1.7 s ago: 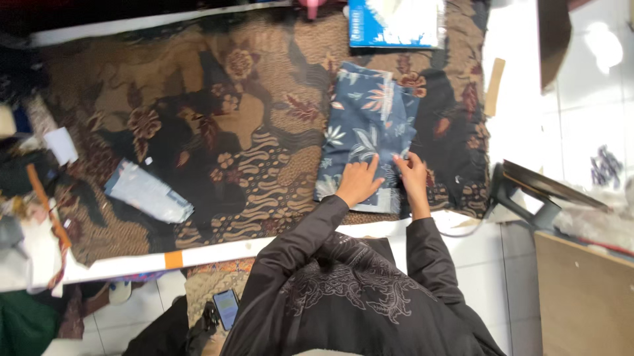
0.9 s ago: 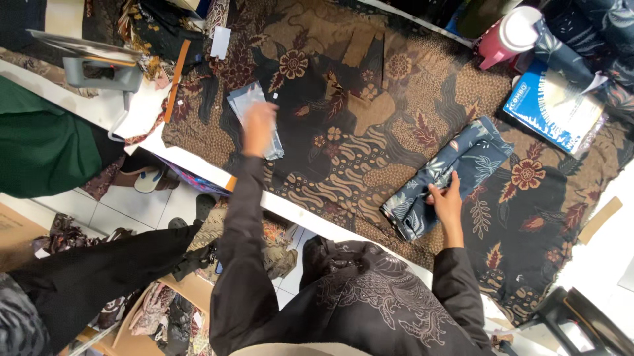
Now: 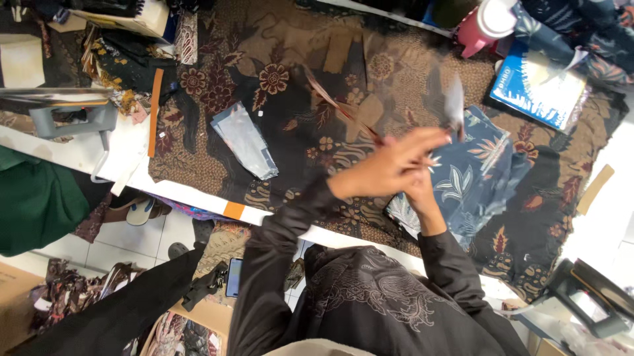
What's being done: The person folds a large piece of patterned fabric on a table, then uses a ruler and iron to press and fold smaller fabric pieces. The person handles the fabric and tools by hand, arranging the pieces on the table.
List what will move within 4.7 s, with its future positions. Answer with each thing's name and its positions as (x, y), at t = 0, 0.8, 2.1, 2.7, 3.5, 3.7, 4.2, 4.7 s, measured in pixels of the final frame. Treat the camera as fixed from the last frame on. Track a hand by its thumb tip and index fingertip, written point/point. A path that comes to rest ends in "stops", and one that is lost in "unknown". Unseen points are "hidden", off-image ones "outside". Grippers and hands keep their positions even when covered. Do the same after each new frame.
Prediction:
blue leaf-patterned fabric bundle: (464, 178) (465, 167) (447, 166) (432, 169) (387, 151) (383, 151) stops
red-brown fabric tie with white tag: (374, 134) (507, 210) (474, 177) (525, 201) (425, 153) (417, 177) (412, 186) (350, 148)
left hand: (416, 168)/(442, 131) (423, 177)/(429, 150) (449, 185)/(455, 168) (443, 174)/(444, 157) (402, 161)/(397, 146) (400, 158)/(385, 126) (391, 155)/(377, 140) (389, 156)/(386, 139)
right hand: (401, 175)/(406, 148) (469, 198)/(478, 193) (468, 183)/(477, 185) (621, 238)/(624, 229) (436, 176)/(456, 161) (438, 202)/(440, 201) (462, 215)/(468, 211) (341, 126)/(339, 106)

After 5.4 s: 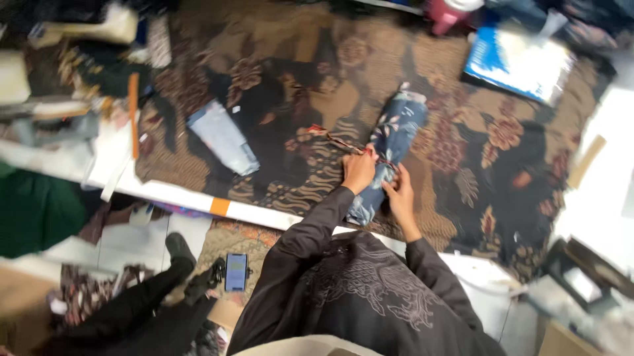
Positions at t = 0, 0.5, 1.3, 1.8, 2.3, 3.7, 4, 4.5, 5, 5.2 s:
blue leaf-patterned fabric bundle: (386, 153) (195, 45) (173, 51) stops
red-brown fabric tie with white tag: (359, 151) (190, 62) (175, 76) (175, 76) (175, 76) hidden hidden hidden hidden hidden
white ruler strip: (115, 176) (115, 176) (106, 201) (106, 161) hidden (383, 209) (399, 184) (409, 190) (408, 188) (404, 183)
stack of pale blue fabric pieces: (223, 137) (223, 137) (223, 137) (223, 137) (280, 135) (314, 165) stops
left hand: (374, 155)/(369, 154) (172, 55)/(166, 56) (118, 170)/(106, 165) (134, 168)/(126, 170) (274, 139)/(263, 136) (395, 212)/(391, 198) (402, 215)/(399, 192) (384, 196)/(385, 179) (383, 185)/(378, 171) (383, 176)/(378, 167)
right hand: (384, 181)/(397, 163) (393, 178)/(386, 174) (369, 150)/(364, 157) (263, 152)/(262, 149) (363, 174)/(360, 171) (421, 211)/(423, 202) (439, 191)/(443, 185) (428, 206)/(435, 190) (429, 205)/(436, 189) (435, 195)/(442, 182)

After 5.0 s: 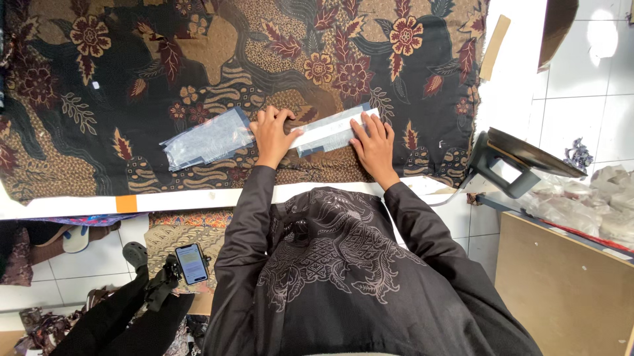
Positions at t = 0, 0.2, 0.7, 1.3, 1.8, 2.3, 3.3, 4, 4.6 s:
white ruler strip: (328, 129) (322, 124) (325, 122) (325, 120) (324, 124) (326, 122) (326, 115) (327, 104) (329, 103)
small blue fabric piece with pale backing: (335, 131) (327, 128) (328, 126) (329, 125) (332, 128) (330, 125) (329, 114) (329, 108) (332, 109)
left hand: (301, 133)/(291, 121) (299, 123)/(289, 116) (306, 128)/(305, 111) (304, 125)/(303, 114) (306, 125)/(303, 120) (306, 124)/(303, 116) (296, 112)/(301, 106) (307, 124)/(307, 107) (304, 105)/(313, 92)
right hand: (353, 138)/(354, 121) (355, 127)/(357, 111) (351, 121)/(354, 106) (351, 117)/(353, 103) (355, 121)/(358, 117) (359, 117)/(360, 110) (364, 111)/(360, 107) (355, 120)/(356, 105) (355, 104)/(354, 94)

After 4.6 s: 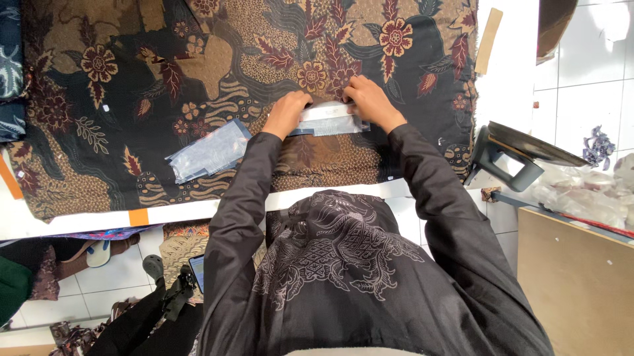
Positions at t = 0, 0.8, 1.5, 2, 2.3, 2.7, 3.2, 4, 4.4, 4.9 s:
white ruler strip: (324, 113) (323, 113) (322, 116) (323, 118) (322, 129) (322, 128) (320, 120) stops
left hand: (300, 116)/(307, 104) (300, 121)/(306, 103) (302, 114)/(297, 113) (303, 120)/(301, 108) (301, 128)/(298, 124) (294, 137)/(299, 133) (297, 138)/(300, 120) (305, 146)/(302, 122) (304, 143)/(301, 120) (300, 115)/(296, 112)
right hand: (349, 112)/(348, 102) (350, 114)/(348, 98) (350, 109)/(355, 103) (357, 113)/(354, 106) (359, 122)/(358, 119) (355, 127)/(358, 127) (356, 131)/(355, 123) (365, 129)/(358, 116) stops

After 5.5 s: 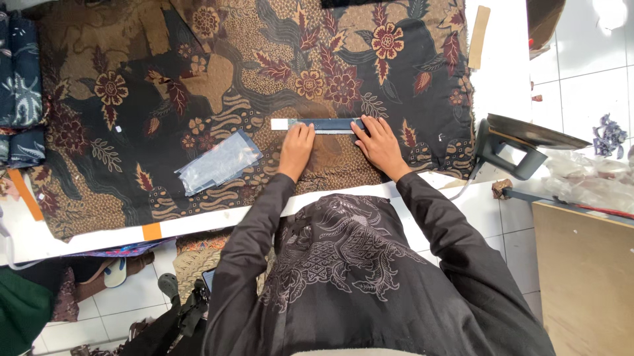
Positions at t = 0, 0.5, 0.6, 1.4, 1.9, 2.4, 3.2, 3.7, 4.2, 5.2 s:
white ruler strip: (321, 125) (323, 123) (325, 124) (325, 124) (322, 119) (326, 124) (207, 139) stops
left hand: (307, 136)/(310, 124) (307, 129)/(307, 129) (306, 130)/(307, 128) (302, 134)/(311, 123) (325, 144)/(316, 117) (335, 143)/(318, 121) (334, 144)/(323, 119) (332, 141)/(323, 115) (326, 138)/(328, 114) (325, 141)/(332, 119)
right hand: (356, 141)/(353, 122) (361, 127)/(358, 120) (364, 127)/(359, 119) (368, 134)/(358, 120) (363, 145)/(364, 124) (283, 121)/(285, 111) (259, 139)/(246, 112) (340, 139)/(341, 114) (357, 125)/(354, 115) (349, 131)/(343, 128)

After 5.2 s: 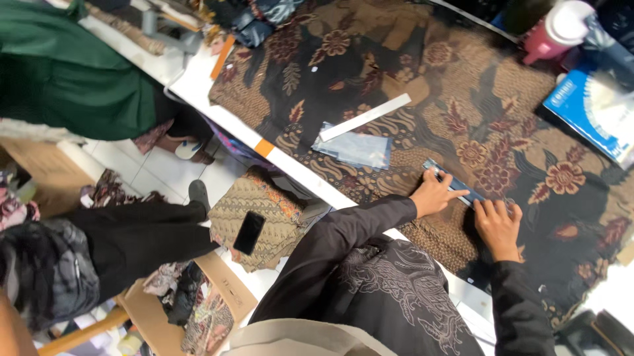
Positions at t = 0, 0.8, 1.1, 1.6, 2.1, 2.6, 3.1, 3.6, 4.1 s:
small blue fabric piece with pale backing: (458, 187) (471, 190) (468, 191) (465, 192) (462, 190) (458, 188) (441, 171) (454, 180) (469, 190)
gray clothes iron: (604, 338) (604, 338) outside (527, 252) (521, 241) (513, 227) (486, 201) (472, 200) (515, 205)
left hand: (446, 197)/(469, 188) (448, 201)/(472, 191) (445, 205)/(469, 194) (441, 206)/(463, 193) (415, 192)/(432, 179) (414, 192)/(431, 179) (412, 189)/(425, 180) (359, 155)/(368, 149) (399, 154)/(407, 148)
right hand: (481, 207)/(478, 201) (595, 347)/outside (627, 334)/outside (502, 240)/(525, 239) (496, 236)/(517, 235) (487, 222)/(508, 221) (461, 195)/(479, 193) (447, 197)/(464, 192) (512, 201)/(530, 202)

